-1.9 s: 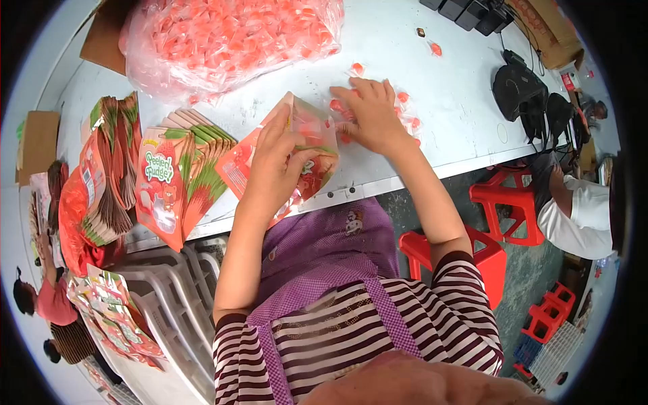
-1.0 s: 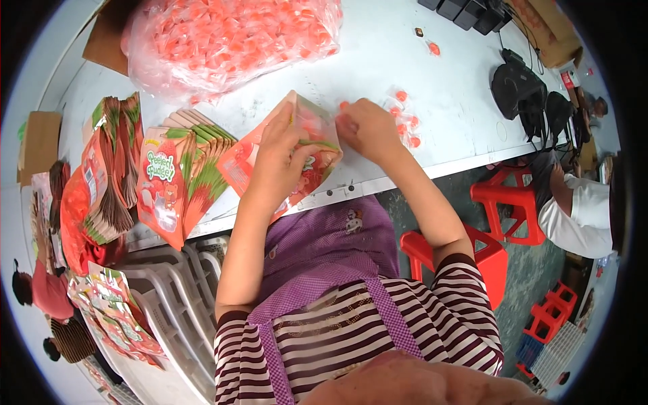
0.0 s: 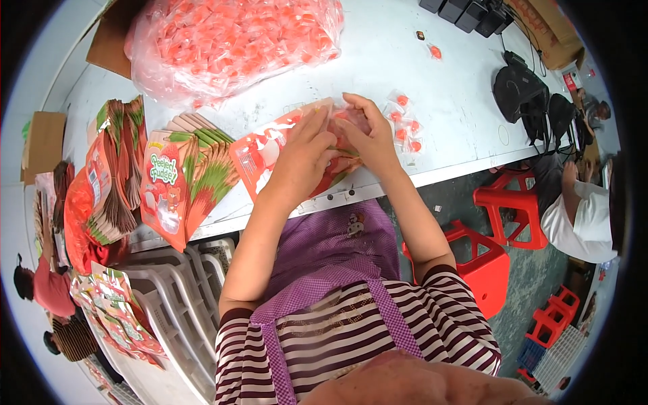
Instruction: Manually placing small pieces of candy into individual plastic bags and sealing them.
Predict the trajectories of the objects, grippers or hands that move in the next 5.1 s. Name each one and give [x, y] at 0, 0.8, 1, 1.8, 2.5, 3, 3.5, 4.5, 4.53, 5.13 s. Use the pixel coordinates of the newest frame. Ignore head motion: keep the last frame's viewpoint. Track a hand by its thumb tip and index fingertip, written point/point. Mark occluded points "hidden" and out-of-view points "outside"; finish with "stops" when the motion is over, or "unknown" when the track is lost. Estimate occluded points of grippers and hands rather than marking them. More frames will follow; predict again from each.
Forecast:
red and green candy pouch: [288, 154] [302, 178] [301, 183] [304, 172] [335, 153] [327, 156] [304, 177] [304, 227] [303, 221] [286, 214]
handful of wrapped red candies: [349, 124] [338, 158] [321, 159] hidden hidden hidden hidden hidden hidden hidden
handful of wrapped red candies: [405, 124] [405, 124] [405, 124] [400, 119] [411, 124] [358, 136] hidden hidden hidden hidden
left hand: [329, 153]/[329, 145] [323, 175]/[317, 168] [311, 174]/[305, 173] [285, 168]/[280, 167] [322, 163]/[327, 154] [334, 160]/[335, 155] [302, 166]/[299, 160] [302, 267]/[299, 220] [303, 266]/[294, 214] [236, 244]/[234, 221]
right hand: [340, 123]/[343, 106] [355, 150]/[344, 137] [333, 196]/[327, 158] [382, 131]/[400, 98] [400, 110]/[410, 123] [350, 114]/[349, 107] [315, 198]/[319, 169] [323, 248]/[303, 233] [320, 245]/[300, 229] [303, 222]/[305, 176]

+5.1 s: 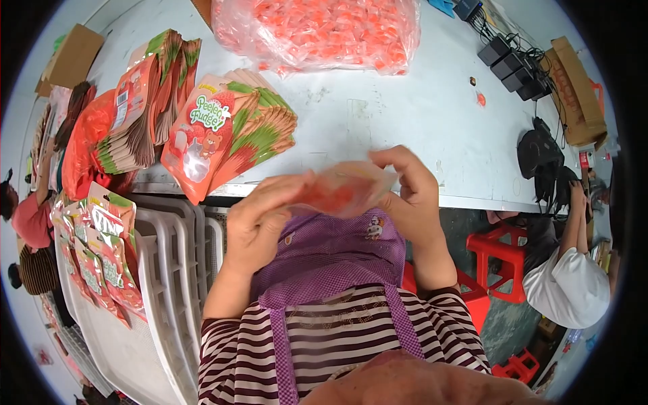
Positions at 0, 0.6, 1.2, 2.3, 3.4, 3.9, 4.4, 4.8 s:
red and green candy pouch: [336, 192] [326, 206] [310, 221] [250, 270] [104, 291] stops
red and green candy pouch: [199, 136] [199, 136] [199, 136] [199, 136] [199, 136] [225, 121] [221, 123] [205, 143]
left hand: [288, 204]/[295, 180] [292, 210]/[283, 201] [291, 238]/[287, 223] [248, 307]/[247, 265] [248, 187]/[212, 155] [254, 162]/[248, 144] [254, 163]/[247, 144] [252, 157]/[242, 147]
right hand: [361, 201]/[376, 160] [356, 195]/[368, 186] [322, 237]/[331, 221] [290, 270]/[300, 233] [307, 175]/[302, 180] [282, 96]/[290, 79] [252, 102]/[259, 100] [249, 164]/[259, 160]

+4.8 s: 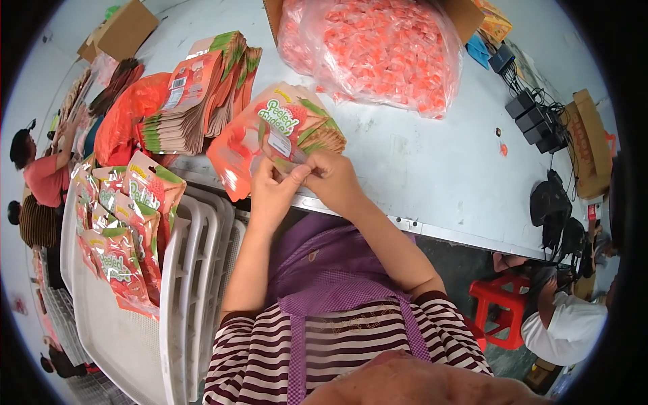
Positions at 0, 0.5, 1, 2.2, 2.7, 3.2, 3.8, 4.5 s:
red and green candy pouch: [258, 147] [267, 146] [279, 154] [291, 151] [288, 154] stops
handful of wrapped red candies: hidden hidden hidden hidden [451, 160] [460, 171] [458, 170] [458, 162]
left hand: [302, 169]/[293, 158] [299, 177]/[298, 168] [310, 203]/[326, 190] [321, 160]/[311, 156] stops
right hand: [297, 174]/[307, 174] [315, 184]/[330, 181] [333, 181]/[355, 182] [411, 128]/[413, 123] [468, 174]/[469, 161] [496, 183]/[494, 176] [455, 183]/[466, 175] [456, 173]/[462, 168]

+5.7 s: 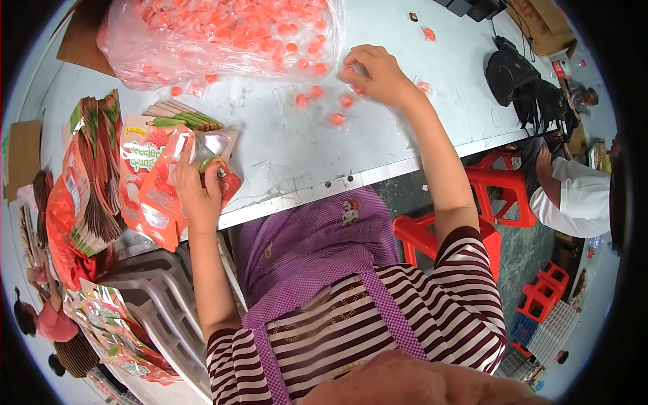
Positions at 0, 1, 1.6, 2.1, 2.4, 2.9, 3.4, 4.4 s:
red and green candy pouch: [187, 175] [189, 174] [188, 174] [188, 174] [190, 173] [189, 172] [189, 172] [292, 151]
handful of wrapped red candies: [326, 103] [345, 112] [342, 108] [352, 119] [359, 119] [357, 118] [353, 119] [385, 103]
handful of wrapped red candies: [380, 81] [410, 98] stops
left hand: [212, 164]/[202, 161] [214, 164]/[201, 164] [214, 163]/[202, 163] [215, 163]/[204, 164] [216, 163]/[204, 166] [216, 164]/[203, 165] [211, 170]/[199, 161] [323, 151]/[321, 141]
right hand: [346, 79]/[348, 67] [341, 114]/[337, 102] [330, 102]/[326, 87] [329, 108]/[317, 93] [319, 64]/[309, 50] [335, 97]/[331, 80] [337, 153]/[326, 119] [403, 69]/[385, 80]

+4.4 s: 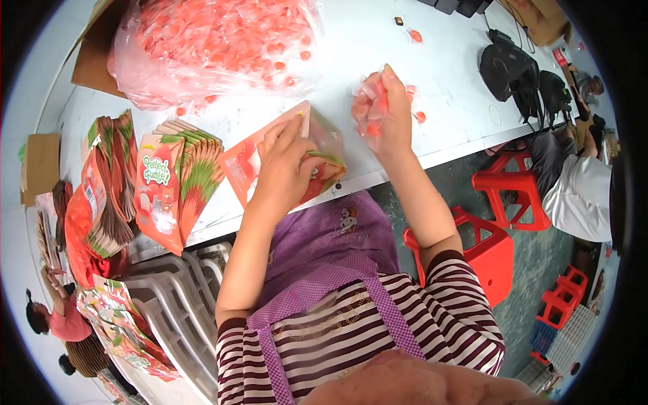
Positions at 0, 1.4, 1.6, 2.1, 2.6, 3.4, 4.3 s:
red and green candy pouch: [283, 162] [286, 163] [286, 165] [299, 164] [300, 174] [299, 146] [294, 155]
handful of wrapped red candies: [372, 109] [331, 134] [332, 138] [337, 145] hidden hidden hidden
handful of wrapped red candies: [410, 103] [410, 103] [410, 103] [410, 103] [410, 103] [366, 117] [327, 128]
left hand: [313, 161]/[310, 151] [311, 159]/[320, 149] [308, 160]/[313, 150] [318, 171]/[319, 168] [303, 169]/[300, 172] [301, 160]/[301, 152] [306, 163]/[317, 155]
right hand: [380, 73]/[364, 87] [328, 125]/[330, 117] [333, 127]/[334, 119] [344, 122]/[337, 120] [311, 222]/[309, 189] [364, 135]/[367, 104] [335, 105]/[341, 108]

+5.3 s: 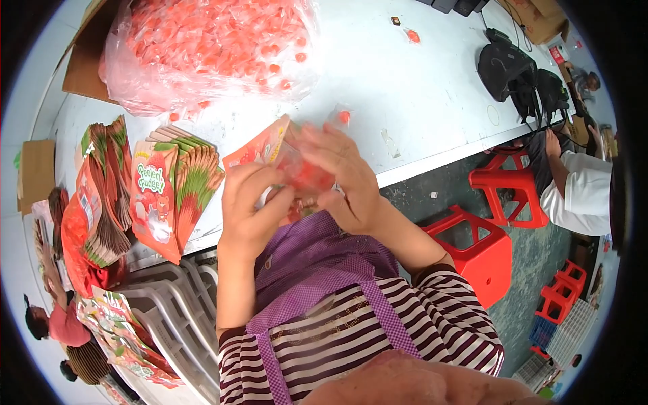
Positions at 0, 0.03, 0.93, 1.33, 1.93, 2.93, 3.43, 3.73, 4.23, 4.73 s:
red and green candy pouch: [278, 167] [278, 167] [272, 204] [273, 204] [277, 233] [257, 238] [253, 233] [250, 248] [250, 261] [246, 280]
left hand: [287, 202]/[287, 189] [284, 204]/[285, 192] [253, 215]/[250, 218] [260, 210]/[257, 209] [281, 243]/[274, 245] [230, 252]/[220, 246] [232, 245]/[225, 237] [236, 253]/[230, 242] [242, 265]/[232, 257] [230, 297]/[223, 287]
right hand: [313, 192]/[305, 153] [310, 203]/[301, 161] [352, 118]/[348, 106] [348, 133]/[347, 121] [309, 268]/[300, 242] [296, 213]/[302, 206] [288, 210]/[290, 200] [274, 224]/[267, 218] [268, 253]/[256, 247] [269, 240]/[269, 235]

